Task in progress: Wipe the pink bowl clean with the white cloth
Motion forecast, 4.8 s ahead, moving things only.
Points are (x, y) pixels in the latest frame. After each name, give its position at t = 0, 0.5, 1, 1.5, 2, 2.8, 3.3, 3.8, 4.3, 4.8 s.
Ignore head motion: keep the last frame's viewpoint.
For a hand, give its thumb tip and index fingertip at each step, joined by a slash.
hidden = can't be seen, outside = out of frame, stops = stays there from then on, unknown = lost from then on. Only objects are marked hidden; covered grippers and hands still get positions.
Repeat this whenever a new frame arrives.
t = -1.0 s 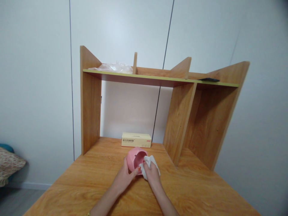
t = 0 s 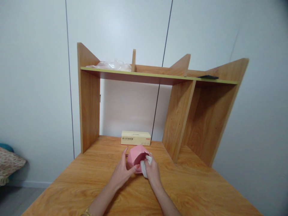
left hand: (137, 165)/(128, 148) (134, 165)/(131, 154) (132, 166)/(130, 154) (132, 165)/(130, 154) (133, 169)/(132, 155) (136, 166)/(130, 151) (134, 167)/(130, 149) (133, 167)/(129, 149) (134, 161)/(126, 147) (130, 168)/(130, 150)
right hand: (146, 159)/(145, 154) (143, 160)/(149, 151) (142, 161)/(147, 152) (142, 160)/(147, 152) (145, 161)/(150, 149) (143, 158)/(149, 150) (145, 160)/(149, 150) (144, 160)/(150, 149) (145, 160)/(147, 152) (145, 160)/(150, 150)

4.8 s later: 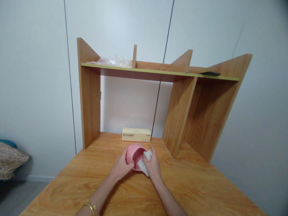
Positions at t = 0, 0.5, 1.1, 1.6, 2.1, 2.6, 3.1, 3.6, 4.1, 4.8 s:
pink bowl: (136, 156) (138, 152) (136, 160) (136, 154) (136, 158) (136, 157) (137, 156) (136, 156) (127, 151) (141, 152)
white cloth: (145, 163) (145, 164) (145, 165) (144, 164) (145, 165) (145, 163) (145, 163) (145, 163) (146, 168) (151, 195)
left hand: (131, 163)/(131, 146) (139, 159)/(128, 143) (136, 162)/(132, 147) (134, 160)/(130, 145) (136, 160)/(131, 144) (133, 162)/(131, 146) (137, 158)/(129, 144) (135, 162)/(132, 147) (122, 150)/(123, 151) (135, 154)/(134, 151)
right hand: (145, 155)/(150, 146) (146, 153)/(149, 146) (144, 155)/(150, 145) (144, 155)/(150, 145) (146, 155)/(151, 145) (144, 154)/(151, 143) (146, 154)/(150, 145) (146, 154)/(151, 144) (146, 162)/(146, 163) (148, 151)/(145, 149)

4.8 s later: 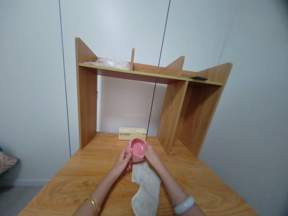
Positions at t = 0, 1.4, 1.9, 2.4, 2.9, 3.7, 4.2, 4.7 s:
pink bowl: (137, 149) (155, 154) stops
white cloth: (147, 187) (147, 187) (166, 174) (170, 177) (159, 176) (163, 179) stops
left hand: (132, 152)/(131, 148) (131, 165)/(135, 169) (133, 165)/(138, 168) (179, 200)/(178, 193) outside/(180, 203) (135, 164)/(137, 159) (133, 168)/(135, 160) (133, 169)/(136, 161)
right hand: (144, 148)/(141, 146) (145, 211)/(148, 213) unknown

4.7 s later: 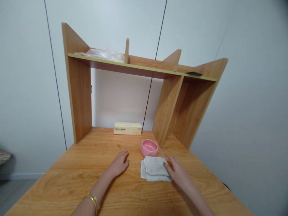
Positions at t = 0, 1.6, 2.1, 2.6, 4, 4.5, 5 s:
pink bowl: (149, 148) (102, 146) (103, 146) (103, 147) (129, 147) (130, 149) (130, 145)
white cloth: (156, 169) (98, 166) (97, 165) (137, 154) (136, 154) (138, 156) (136, 157)
left hand: (128, 161)/(131, 154) (90, 179)/(102, 164) (93, 148)/(93, 149) (100, 144)/(98, 145) (130, 151)/(123, 137) (128, 156)/(127, 140) (128, 152)/(124, 137)
right hand: (166, 163)/(164, 156) (109, 145)/(110, 140) (102, 173)/(100, 169) (144, 159)/(140, 156) (137, 147)/(143, 139) (137, 147)/(144, 135) (137, 146)/(144, 137)

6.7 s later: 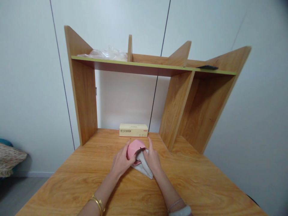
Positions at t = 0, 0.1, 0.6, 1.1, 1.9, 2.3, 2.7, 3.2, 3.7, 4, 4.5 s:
left hand: (134, 154)/(129, 140) (135, 153)/(127, 138) (134, 155)/(131, 143) (134, 153)/(128, 141) (133, 156)/(131, 141) (135, 153)/(130, 143) (132, 156)/(129, 146) (130, 153)/(127, 144) (136, 157)/(131, 141) (136, 156)/(129, 139) (138, 157)/(128, 139)
right hand: (144, 149)/(149, 138) (145, 148)/(150, 139) (142, 150)/(147, 139) (143, 148)/(146, 140) (144, 151)/(148, 138) (146, 148)/(148, 139) (143, 150)/(147, 139) (139, 156)/(146, 141) (146, 152)/(143, 145) (145, 149)/(144, 143) (146, 149)/(143, 146)

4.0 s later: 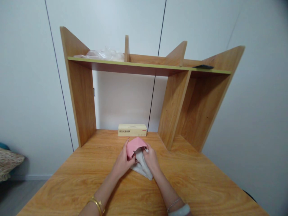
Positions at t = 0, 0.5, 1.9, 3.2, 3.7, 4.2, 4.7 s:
pink bowl: (136, 148) (136, 149) (137, 147) (138, 146) (135, 151) (132, 149) (124, 147)
white cloth: (141, 164) (143, 164) (143, 163) (142, 163) (142, 164) (141, 162) (149, 186)
left hand: (135, 156)/(128, 139) (137, 156)/(127, 139) (136, 156)/(127, 140) (137, 156)/(129, 139) (132, 157)/(131, 143) (129, 151)/(126, 142) (119, 146)/(117, 144)
right hand: (143, 148)/(143, 143) (145, 149)/(142, 146) (145, 147)/(142, 144) (145, 147)/(143, 142) (142, 152)/(142, 142) (140, 150)/(141, 144) (139, 174)/(141, 170)

